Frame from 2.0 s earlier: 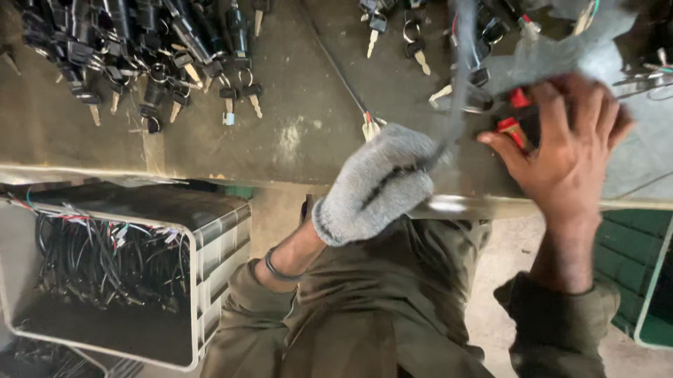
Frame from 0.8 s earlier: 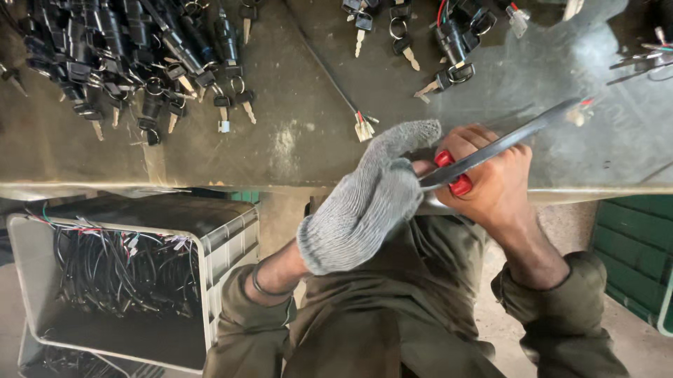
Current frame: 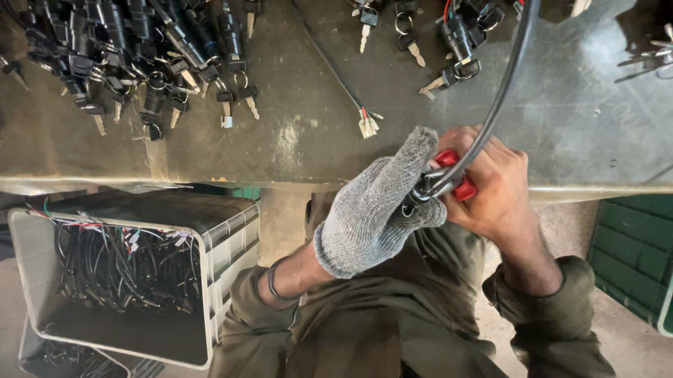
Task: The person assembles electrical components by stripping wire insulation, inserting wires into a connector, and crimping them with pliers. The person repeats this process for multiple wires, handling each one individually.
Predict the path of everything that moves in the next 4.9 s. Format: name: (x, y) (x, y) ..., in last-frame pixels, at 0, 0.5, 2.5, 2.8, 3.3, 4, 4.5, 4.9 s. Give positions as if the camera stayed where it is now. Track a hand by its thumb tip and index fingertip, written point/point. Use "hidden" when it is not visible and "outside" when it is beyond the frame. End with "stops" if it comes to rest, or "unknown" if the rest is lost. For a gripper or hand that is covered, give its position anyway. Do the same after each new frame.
red and yellow pliers: (454, 175) (463, 180) (525, 94) stops
black ignition switch with cable: (424, 189) (431, 171) (160, 44) stops
black ignition switch with cable: hidden hidden (408, 118) (339, 179) hidden hidden hidden hidden
black ignition switch with cable: (457, 38) (457, 38) (457, 38) (457, 38) (457, 38) (404, 150) (436, 161) (436, 189)
left hand: (442, 217)/(420, 138) (416, 187)/(429, 137) (422, 147)/(396, 75) (347, 195)/(358, 158) (330, 137)/(312, 85) (409, 164)/(422, 139) (402, 175)/(408, 140) (430, 143)/(442, 129)
right hand: (439, 173)/(444, 153) (447, 172)/(468, 170) (458, 78)/(448, 80) (416, 185)/(422, 161) (640, 5)/outside (395, 190)/(415, 167) (514, 114)/(474, 134) (449, 216)/(444, 211)

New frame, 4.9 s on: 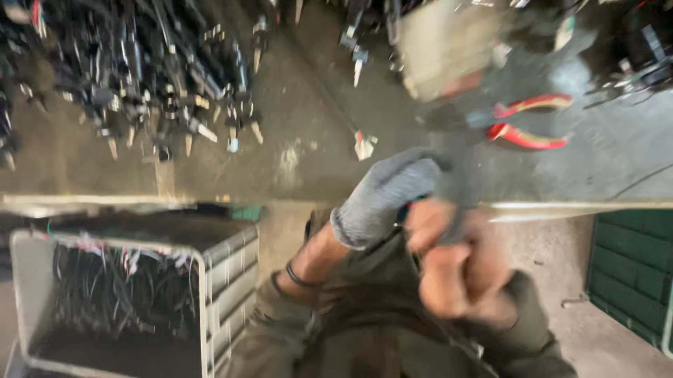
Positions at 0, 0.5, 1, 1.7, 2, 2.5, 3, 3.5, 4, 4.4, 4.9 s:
red and yellow pliers: (505, 120) (505, 120) (505, 120) (505, 120) (505, 120) (505, 120) (505, 120) (505, 120) (505, 120) (505, 120) (518, 136)
black ignition switch with cable: (426, 205) (434, 178) (432, 163) (465, 213) (412, 161) (429, 172) (433, 177) (436, 178) (426, 225) (432, 160) (423, 179)
left hand: (422, 165)/(433, 153) (353, 132)/(360, 105) (420, 134)/(434, 126) (467, 219)/(466, 202) (396, 174)/(416, 149) (409, 201)/(405, 175) (432, 195)/(412, 153) (426, 189)/(429, 155) (420, 243)/(430, 221) (428, 177)/(433, 142) (427, 194)/(434, 177)
right hand: (440, 232)/(436, 228) (426, 173)/(427, 171) (429, 171)/(429, 163) outside/(635, 77) (426, 172)/(409, 133) (424, 192)/(426, 151) (442, 189)/(442, 162) (434, 182)/(428, 188) (435, 226)/(413, 202) (449, 177)/(463, 149) (512, 150)/(527, 140)

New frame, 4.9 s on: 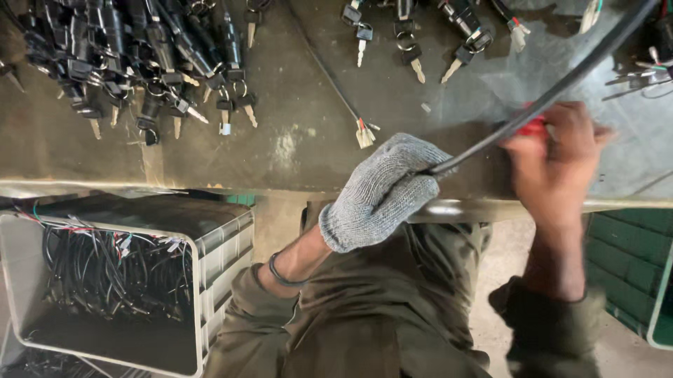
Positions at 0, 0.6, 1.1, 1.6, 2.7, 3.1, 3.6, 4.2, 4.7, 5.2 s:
red and yellow pliers: (529, 126) (462, 189) (459, 178) (461, 187) (457, 187) (469, 194) (495, 114) (501, 114) stops
black ignition switch with cable: (429, 172) (429, 196) (415, 176) (428, 190) (426, 200) (436, 206) (187, 115) hidden hidden hidden
black ignition switch with cable: (404, 8) (404, 8) (404, 8) (404, 8) (404, 8) (404, 8) (404, 8) (414, 71) (422, 120) (391, 169)
left hand: (431, 185)/(438, 167) (427, 215)/(426, 159) (426, 202)/(415, 140) (447, 209)/(429, 142) (440, 224)/(443, 155) (442, 216)/(448, 156) (240, 99)/(166, 56) outside (415, 135)/(400, 103) (401, 178)/(396, 129)
right hand: (520, 140)/(535, 129) (440, 180)/(459, 164) (452, 179)/(454, 154) (434, 178)/(451, 159) (427, 180)/(452, 173) (429, 177)/(444, 162) (441, 140)/(504, 90) (438, 122)/(491, 86) (466, 129)/(520, 94) (445, 153)/(445, 136)

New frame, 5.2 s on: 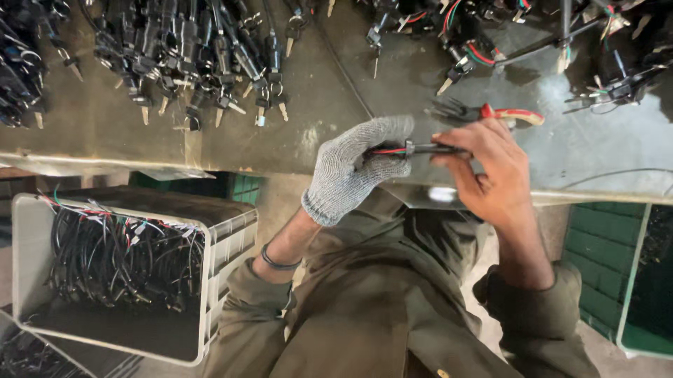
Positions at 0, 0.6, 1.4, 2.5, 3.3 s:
black ignition switch with cable: (402, 151) (405, 160) (398, 193) (457, 142) (443, 131)
left hand: (403, 171)/(401, 129) (403, 170)/(410, 137) (375, 197)/(384, 209) (431, 167)/(432, 143) (447, 151)/(447, 124)
right hand: (440, 153)/(441, 137) (427, 168)/(427, 164) (549, 119)/(555, 111) (441, 165)/(461, 131) (442, 176)/(450, 139)

